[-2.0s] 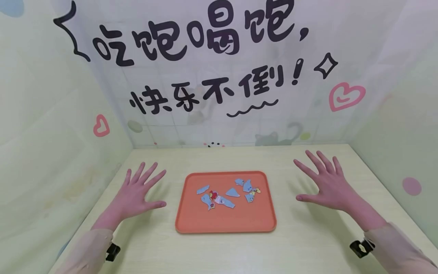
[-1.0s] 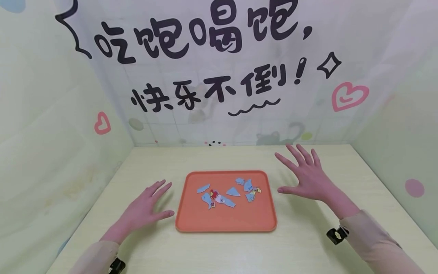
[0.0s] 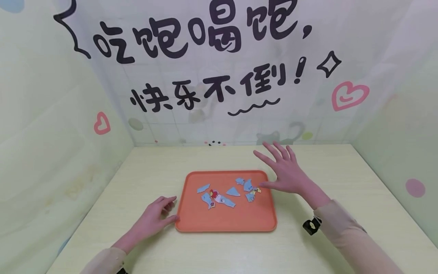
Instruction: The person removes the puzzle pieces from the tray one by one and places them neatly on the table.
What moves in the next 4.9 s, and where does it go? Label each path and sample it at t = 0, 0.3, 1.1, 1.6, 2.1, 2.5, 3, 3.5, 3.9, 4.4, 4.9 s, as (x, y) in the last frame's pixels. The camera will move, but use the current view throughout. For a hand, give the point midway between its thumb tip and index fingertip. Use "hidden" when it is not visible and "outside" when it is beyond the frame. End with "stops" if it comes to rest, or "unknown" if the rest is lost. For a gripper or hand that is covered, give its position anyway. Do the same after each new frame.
small light blue puzzle piece: (240, 181) (240, 181) (240, 181) (240, 181) (240, 181) (240, 181) (239, 182) (239, 182) (239, 182) (241, 176) (251, 166)
right hand: (248, 168) (243, 168) (233, 170) (229, 173) (230, 177) (230, 180) (230, 182) (230, 183) (230, 183) (232, 177) (241, 167)

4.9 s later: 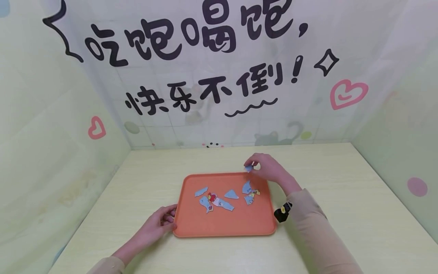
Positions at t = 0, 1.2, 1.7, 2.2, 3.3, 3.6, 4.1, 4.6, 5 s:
small light blue puzzle piece: (249, 168) (272, 164) (273, 168) (274, 170) stops
right hand: (240, 169) (264, 164) (265, 166) (266, 169) (265, 170) (263, 164) (249, 161) (243, 164) (238, 169)

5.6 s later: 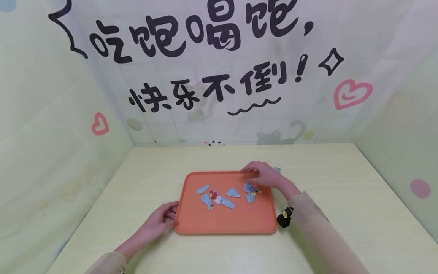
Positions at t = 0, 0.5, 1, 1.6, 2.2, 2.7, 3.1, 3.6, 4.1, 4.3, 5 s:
pointed light blue puzzle piece: (248, 187) (248, 187) (248, 186) (246, 186) (246, 186) (247, 186) (246, 186) (246, 178) (254, 165) (258, 162) (268, 156)
right hand: (236, 177) (237, 180) (239, 184) (238, 186) (238, 187) (239, 188) (237, 188) (237, 180) (245, 168) (248, 164) (258, 158)

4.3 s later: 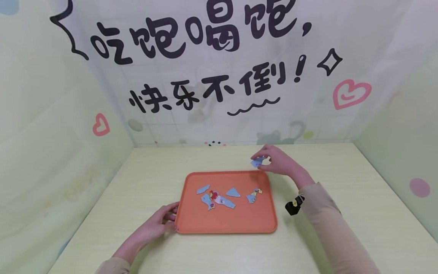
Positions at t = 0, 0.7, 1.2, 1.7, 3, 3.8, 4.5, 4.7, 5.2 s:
pointed light blue puzzle piece: (257, 162) (267, 156) (275, 156) (282, 158) (288, 166) (288, 169) stops
right hand: (247, 164) (258, 158) (266, 158) (273, 160) (279, 167) stops

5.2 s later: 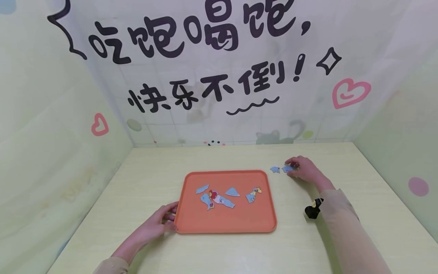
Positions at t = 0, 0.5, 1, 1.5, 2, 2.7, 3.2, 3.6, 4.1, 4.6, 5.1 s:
right hand: (278, 169) (276, 164) (269, 160) (259, 157) (249, 164) (240, 177) (239, 182) (239, 188) (242, 195) stops

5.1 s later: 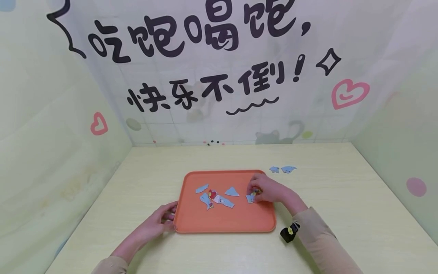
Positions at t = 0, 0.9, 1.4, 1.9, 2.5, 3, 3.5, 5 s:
blue puzzle piece with yellow pattern: (253, 195) (251, 193) (250, 192) (249, 189) (253, 180) (262, 171) (276, 164) (308, 160)
right hand: (244, 197) (243, 195) (241, 194) (238, 190) (243, 181) (252, 173) (264, 165) (295, 161)

